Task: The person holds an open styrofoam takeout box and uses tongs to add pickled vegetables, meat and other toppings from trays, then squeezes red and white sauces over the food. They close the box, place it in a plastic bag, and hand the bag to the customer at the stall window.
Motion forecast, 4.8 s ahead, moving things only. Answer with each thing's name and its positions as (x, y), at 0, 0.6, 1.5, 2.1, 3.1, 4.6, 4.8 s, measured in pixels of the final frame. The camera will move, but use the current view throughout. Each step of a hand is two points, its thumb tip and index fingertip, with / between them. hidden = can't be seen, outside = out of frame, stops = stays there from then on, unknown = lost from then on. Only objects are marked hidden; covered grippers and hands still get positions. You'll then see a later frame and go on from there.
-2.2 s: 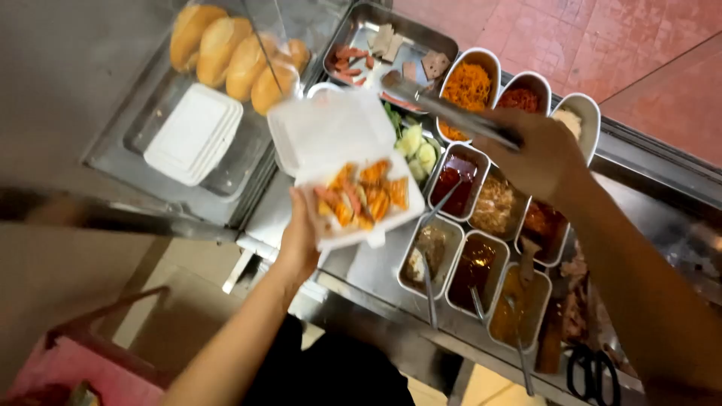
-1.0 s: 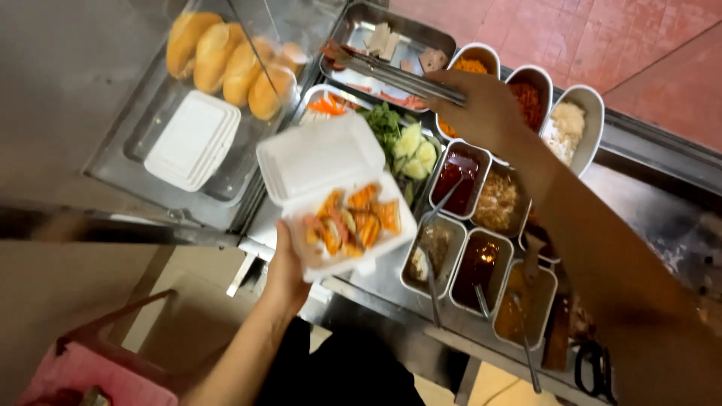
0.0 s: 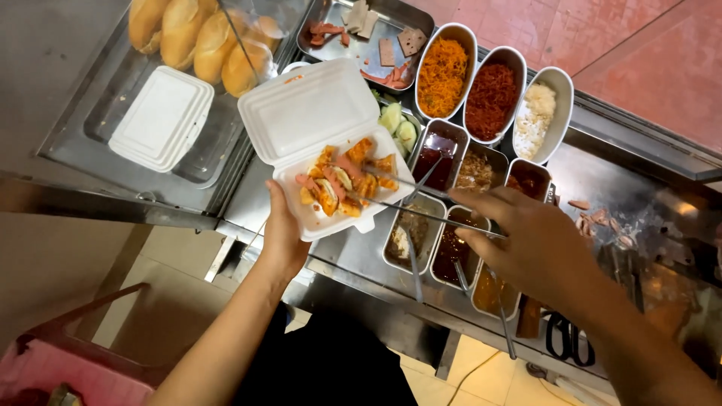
white styrofoam takeout box: (325, 149) (311, 156) (304, 153) (310, 163) (313, 159) (336, 127) (338, 123)
metal tongs: (426, 203) (420, 202) (508, 91) (504, 79) (462, 68) (483, 95) (474, 96)
left hand: (268, 181)/(308, 171) (257, 188)/(300, 173) (247, 172)/(282, 165) (248, 191)/(285, 178) (254, 187)/(290, 176) (284, 142)/(325, 139) (289, 142)/(327, 141)
right hand: (455, 234)/(448, 190) (465, 247)/(460, 196) (510, 140)/(532, 112) (513, 103)/(525, 88) (472, 90)/(473, 73) (487, 128)/(498, 101) (485, 126)/(496, 103)

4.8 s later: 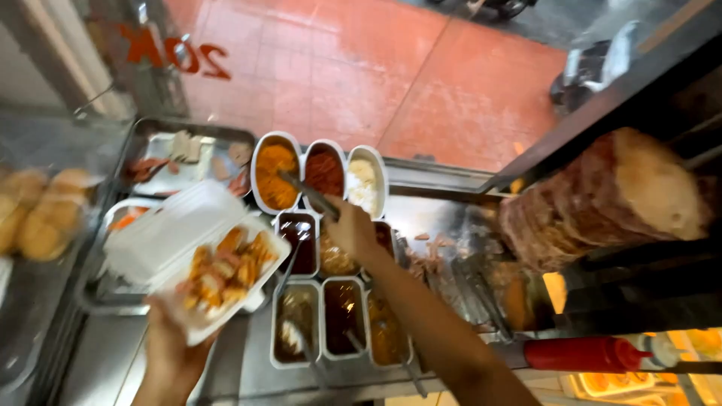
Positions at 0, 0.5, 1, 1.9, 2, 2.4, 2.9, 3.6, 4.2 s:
white styrofoam takeout box: (197, 257) (197, 240) (205, 235) (199, 226) (202, 229) (224, 223) (230, 210) (219, 208) (224, 209)
metal tongs: (308, 195) (283, 267) (281, 286) (342, 181) (338, 184) (343, 180) (318, 220) (386, 180) (383, 172)
left hand: (148, 294)/(193, 276) (149, 281)/(191, 265) (160, 276)/(205, 256) (148, 263)/(190, 241) (151, 263)/(194, 243) (177, 254)/(216, 236) (190, 238)/(227, 225) (174, 236)/(213, 235) (176, 238)/(216, 230)
right hand: (325, 213)/(326, 194) (324, 293)/(314, 259) (316, 309)/(301, 277) (354, 200)/(356, 184) (351, 201)/(355, 186) (357, 198)/(360, 182) (345, 251)/(346, 225) (398, 200)/(402, 187) (393, 190)/(396, 177)

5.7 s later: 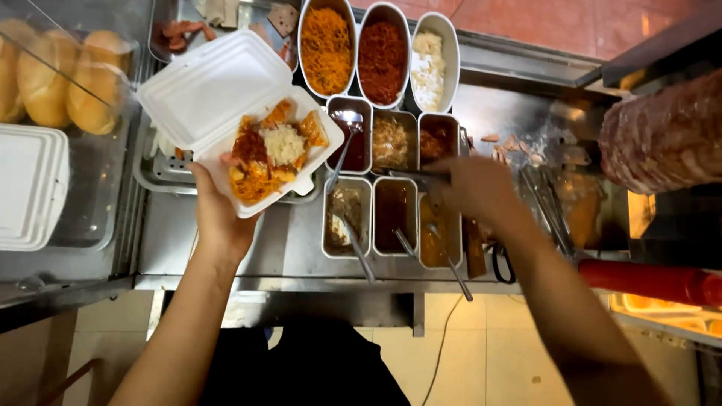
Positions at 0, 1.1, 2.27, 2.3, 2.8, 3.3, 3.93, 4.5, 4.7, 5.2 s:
white styrofoam takeout box: (239, 122) (240, 140) (304, 130) (304, 131) (275, 160) (222, 278) (231, 258) (216, 185) (215, 171) (211, 196)
metal tongs: (406, 175) (396, 159) (379, 194) (382, 194) (368, 183) (220, 136) (220, 139) (255, 208) (282, 244) (336, 185)
white pickled radish strips: hidden hidden hidden hidden hidden (158, 126) (158, 126) (130, 208) (174, 249) (217, 249)
left hand: (189, 165)/(234, 145) (194, 183)/(234, 158) (259, 161)/(298, 146) (257, 162)/(297, 146) (218, 192)/(268, 194) (163, 330)/(206, 306) (174, 308)/(214, 285) (160, 228)/(211, 205) (147, 226)/(202, 193) (165, 236)/(202, 230)
right hand: (433, 192)/(428, 170) (403, 180)/(409, 178) (408, 250)/(421, 212) (409, 251)/(423, 213) (406, 236)/(410, 202) (247, 152)/(255, 133) (245, 155)/(248, 138) (300, 225)/(284, 189) (325, 260)/(314, 231) (361, 222)/(360, 182)

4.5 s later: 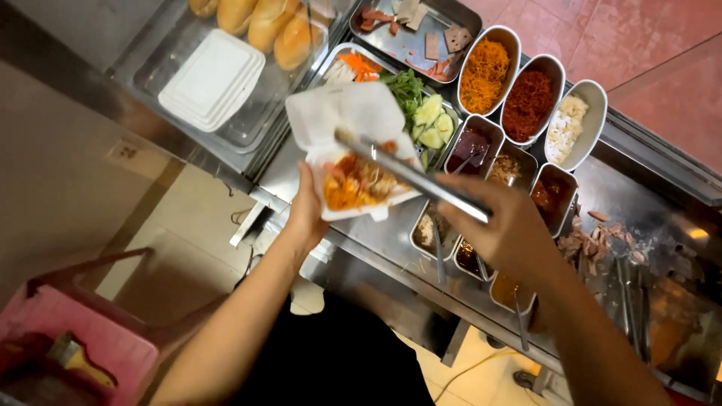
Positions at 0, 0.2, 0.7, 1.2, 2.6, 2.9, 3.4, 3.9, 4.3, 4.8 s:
white styrofoam takeout box: (353, 150) (358, 139) (346, 157) (323, 193) (375, 268) (440, 335) outside (635, 374) (633, 360) (663, 371)
metal tongs: (412, 177) (406, 218) (474, 193) (448, 197) (654, 316) (620, 288) (656, 315) stops
white pickled radish strips: (332, 133) (331, 180) (328, 201) (299, 240) (340, 328) (392, 396) outside outside (602, 402) outside
cucumber piece: hidden hidden hidden (413, 177) (340, 288) (394, 355) outside (577, 367) (578, 346) (612, 360)
left hand: (300, 163)/(338, 165) (293, 157)/(337, 152) (300, 171)/(325, 180) (267, 212)/(306, 215) (331, 298)/(352, 287) (393, 376)/(411, 341) outside/(627, 400) (605, 390)/(590, 368) (590, 367)/(587, 352) (624, 382)/(619, 361)
right hand: (441, 207)/(438, 173) (436, 248)/(432, 221) (487, 231)/(497, 198) (465, 219)/(467, 199) (650, 386)/(677, 380) (620, 334)/(638, 331) outside/(653, 395) outside outside outside

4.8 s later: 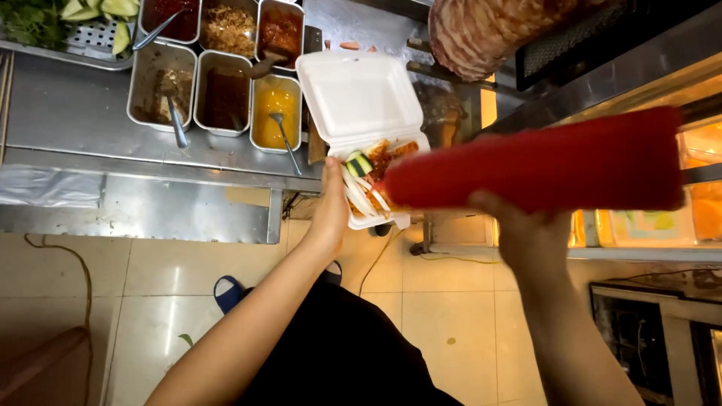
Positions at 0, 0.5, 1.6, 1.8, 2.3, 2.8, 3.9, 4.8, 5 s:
white styrofoam takeout box: (363, 140) (361, 141) (382, 137) (375, 141) (358, 123) (362, 143) (396, 122) (409, 126) (406, 130)
red squeeze bottle: (532, 165) (571, 155) (612, 173) (546, 193) (510, 183) (490, 171) stops
white squeeze bottle: (538, 177) (538, 177) (538, 177) (538, 177) (538, 177) (542, 194) (580, 105) (668, 128) (646, 133)
white pickled radish strips: (362, 194) (355, 193) (357, 198) (350, 204) (337, 204) (340, 210) (369, 176) stops
cucumber piece: (359, 165) (352, 165) (349, 168) (341, 174) (323, 164) (331, 176) (368, 146) (367, 149) (365, 153)
left hand: (328, 161)/(345, 156) (321, 162)/(340, 160) (332, 162)/(361, 163) (328, 170)/(351, 167) (326, 168)/(338, 153) (330, 179)/(343, 172) (342, 140)/(346, 133) (354, 144)/(364, 143) (354, 146)/(371, 151)
right hand: (475, 193)/(512, 150) (499, 187)/(533, 139) (557, 186)/(574, 165) (558, 190)/(524, 178) (496, 178)/(465, 171) (526, 195)/(518, 187) (513, 148)/(528, 122) (588, 144)/(608, 111) (591, 148)/(597, 126)

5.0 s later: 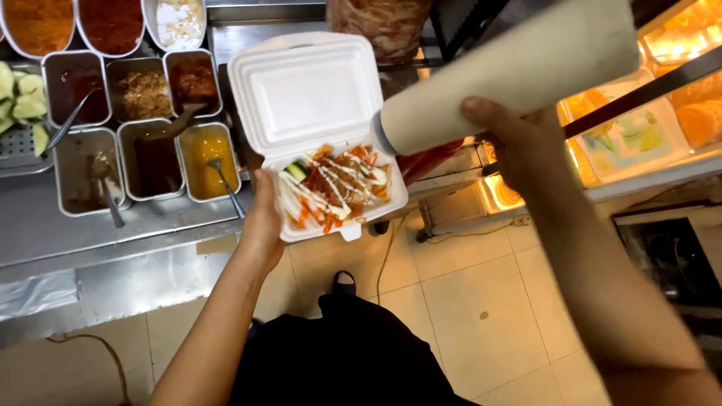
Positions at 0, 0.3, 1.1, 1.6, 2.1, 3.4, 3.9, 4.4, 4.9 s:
white styrofoam takeout box: (317, 140) (290, 152) (144, 257) outside outside outside outside outside outside
white squeeze bottle: (508, 77) (482, 162) (466, 139) (466, 139) (466, 139) (466, 139) (466, 139) hidden hidden
white pickled radish strips: (297, 201) (281, 217) (195, 315) (104, 331) (43, 348) hidden hidden hidden hidden
cucumber piece: (296, 171) (273, 189) (163, 297) (56, 318) outside hidden hidden hidden hidden
left hand: (261, 172)/(293, 169) (241, 194)/(275, 182) (138, 335)/(174, 282) outside/(37, 326) outside outside outside outside outside
right hand: (467, 108)/(475, 82) (520, 160)/(485, 154) (333, 257)/(319, 240) (177, 274)/(141, 247) (46, 302)/(19, 293) outside outside/(2, 392) outside outside

